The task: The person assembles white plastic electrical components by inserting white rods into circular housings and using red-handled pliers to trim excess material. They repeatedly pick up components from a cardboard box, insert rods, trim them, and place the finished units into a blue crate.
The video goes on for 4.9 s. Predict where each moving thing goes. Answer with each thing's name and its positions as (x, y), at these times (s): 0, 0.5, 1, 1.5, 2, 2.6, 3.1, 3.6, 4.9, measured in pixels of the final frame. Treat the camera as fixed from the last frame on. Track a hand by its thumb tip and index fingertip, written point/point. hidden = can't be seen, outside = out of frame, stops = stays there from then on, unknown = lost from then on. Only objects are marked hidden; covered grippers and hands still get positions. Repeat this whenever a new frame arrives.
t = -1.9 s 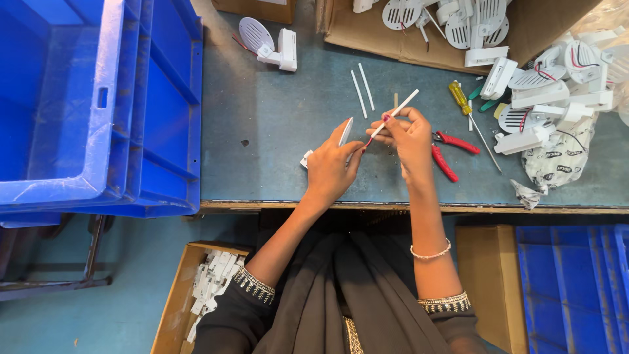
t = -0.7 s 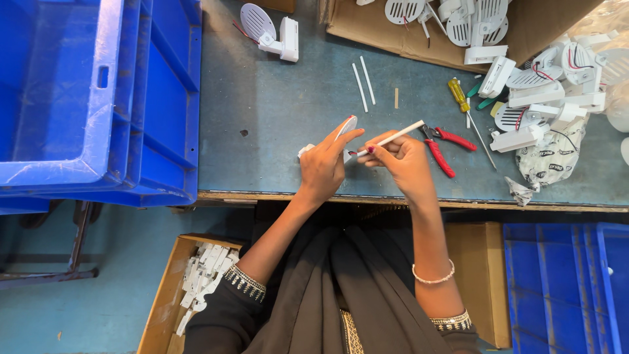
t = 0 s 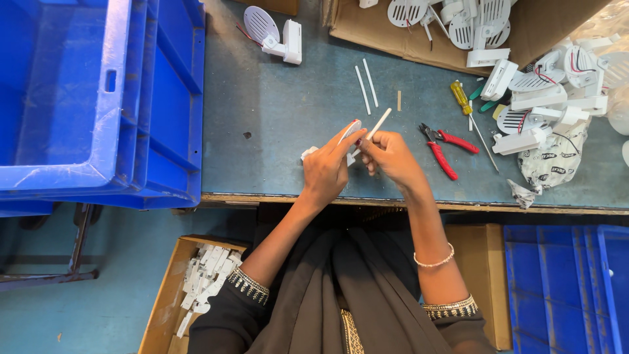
white slotted housing with wires: (334, 144) (333, 143) (332, 144) (329, 147) (329, 147) (332, 148) (332, 149) (333, 149) (347, 157)
thin white rod: (374, 129) (380, 134) (375, 135) (371, 134) (366, 143) (362, 149) (361, 151) (361, 150) (393, 143)
left hand: (342, 150)/(360, 130) (342, 151)/(359, 131) (343, 151)/(358, 133) (338, 149)/(353, 120) (338, 149)/(356, 120) (340, 152)/(359, 122) (339, 153)/(358, 124) (339, 153)/(359, 124) (387, 155)/(394, 137)
right hand: (360, 139)/(360, 153) (359, 149)/(354, 149) (352, 153)/(350, 150) (367, 139)/(362, 135) (370, 145)/(360, 138) (362, 154)/(354, 152) (367, 155)/(356, 146) (359, 150)/(354, 153) (389, 148)/(388, 141)

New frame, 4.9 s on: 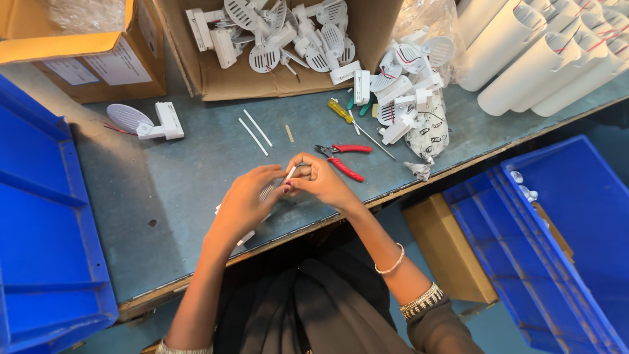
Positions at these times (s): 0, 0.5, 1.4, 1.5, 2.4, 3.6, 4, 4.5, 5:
white slotted housing with wires: (252, 206) (252, 220) (251, 220) (250, 220) (249, 222) (249, 225) (249, 227) (251, 226) (243, 218)
thin white rod: (290, 175) (286, 190) (283, 193) (283, 193) (283, 196) (281, 197) (281, 198) (281, 201) (276, 198)
red-handled cutting pliers: (340, 157) (344, 161) (328, 186) (327, 187) (322, 186) (317, 189) (320, 191) (336, 166) (337, 156)
left hand: (287, 189)/(286, 171) (297, 181)/(300, 179) (290, 182)/(298, 184) (290, 182)/(297, 184) (291, 185)/(297, 186) (289, 186)/(297, 188) (289, 186)/(297, 188) (289, 185)/(297, 184) (254, 173)/(263, 163)
right hand: (290, 180)/(288, 174) (344, 178)/(356, 148) (331, 200)/(326, 195) (329, 201)/(325, 198) (315, 196)/(331, 195) (311, 199)/(319, 186) (314, 193)/(328, 190) (335, 173)/(343, 158) (288, 199)/(277, 191)

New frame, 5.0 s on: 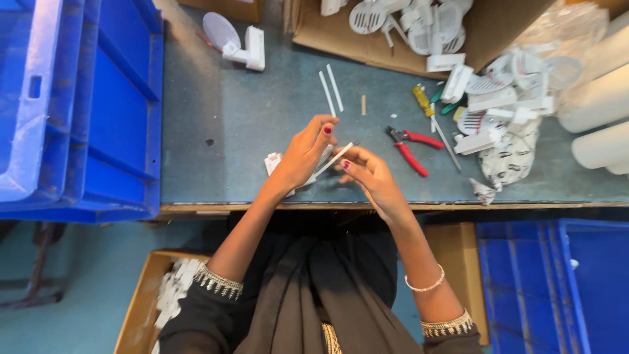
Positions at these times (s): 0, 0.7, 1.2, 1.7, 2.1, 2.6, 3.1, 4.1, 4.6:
white slotted housing with wires: (298, 165) (299, 158) (299, 155) (293, 156) (289, 155) (294, 156) (305, 153) (310, 157) (310, 156)
thin white rod: (334, 159) (316, 169) (314, 168) (314, 167) (307, 165) (311, 164) (325, 160) (329, 167) (330, 164)
left hand: (327, 126)/(335, 121) (307, 136)/(302, 104) (296, 132)/(291, 102) (293, 133)/(289, 102) (290, 130)/(287, 103) (302, 134)/(299, 111) (328, 169)/(323, 157) (335, 169)/(329, 159) (332, 168)/(328, 153)
right hand: (346, 165)/(337, 154) (307, 173)/(309, 172) (306, 170)/(308, 172) (309, 170)/(307, 168) (311, 163)/(312, 158) (322, 152)/(320, 155) (335, 149)/(333, 151) (342, 160)/(338, 158) (343, 155)/(340, 161)

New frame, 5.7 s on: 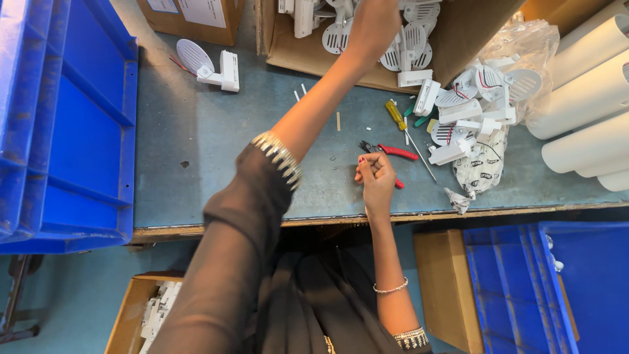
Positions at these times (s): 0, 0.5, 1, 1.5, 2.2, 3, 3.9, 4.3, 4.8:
white slotted housing with wires: (208, 67) (208, 67) (199, 66) (224, 115) (287, 170) (284, 171) (286, 175) stops
thin white rod: (297, 96) (297, 96) (297, 96) (297, 96) (386, 138) (369, 148) (369, 152) (368, 154) (353, 159)
right hand: (361, 158)/(360, 161) (353, 159)/(352, 162) (353, 162)/(352, 165) (302, 145)/(309, 142) (368, 160)/(364, 150) (348, 159)/(345, 155) (347, 159)/(344, 154) (347, 158)/(344, 158) (332, 162)/(327, 161)

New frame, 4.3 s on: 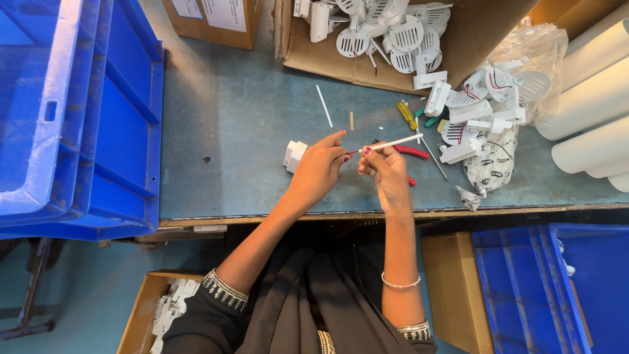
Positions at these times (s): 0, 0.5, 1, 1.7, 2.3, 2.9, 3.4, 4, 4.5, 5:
thin white rod: (391, 144) (376, 149) (367, 173) (341, 191) (338, 189) (330, 178) (323, 178) (325, 181) stops
left hand: (345, 157)/(347, 156) (339, 150)/(345, 125) (323, 155)/(344, 128) (303, 119)/(308, 128) (301, 121)/(308, 141) stops
right hand: (369, 150)/(366, 150) (354, 154)/(349, 153) (341, 174)/(339, 178) (319, 174)/(317, 175) (330, 184)/(316, 173) (326, 176)/(320, 175) (317, 168)/(315, 173) (325, 180)/(320, 184) (328, 190)/(323, 187) (328, 186)/(329, 183)

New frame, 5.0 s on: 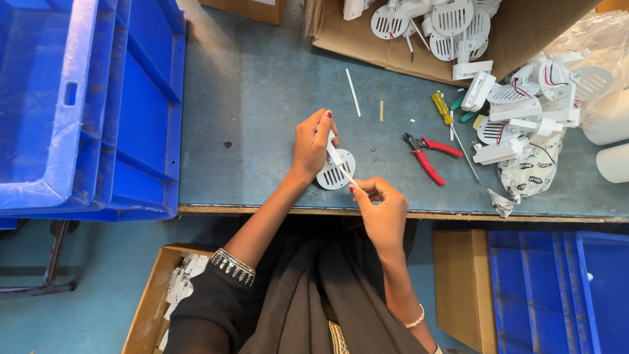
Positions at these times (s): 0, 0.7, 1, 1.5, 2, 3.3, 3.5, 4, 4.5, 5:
white slotted housing with wires: (334, 158) (336, 162) (336, 162) (332, 156) (397, 147) hidden hidden hidden hidden hidden
white slotted housing with wires: (554, 79) (554, 79) (554, 79) (554, 79) (554, 79) (554, 79) (554, 79) (554, 79) (608, 76) (374, 109)
thin white rod: (353, 182) (353, 184) (352, 182) (349, 173) (404, 146) hidden hidden hidden hidden hidden
left hand: (328, 113)/(332, 135) (330, 116)/(334, 137) (331, 116)/(333, 137) (321, 107)/(330, 128) (355, 58)/(364, 81) (348, 65)/(336, 15) (359, 63)/(340, 22) (349, 197)/(359, 191) (352, 197)/(359, 192) (382, 79)/(395, 66)
right hand: (353, 186)/(354, 183) (369, 182)/(343, 194) (363, 184)/(349, 194) (374, 175)/(347, 187) (415, 161)/(395, 167) (371, 137)/(364, 135) (379, 140)/(372, 138) (537, 118)/(554, 110) (601, 100)/outside (392, 119)/(378, 118)

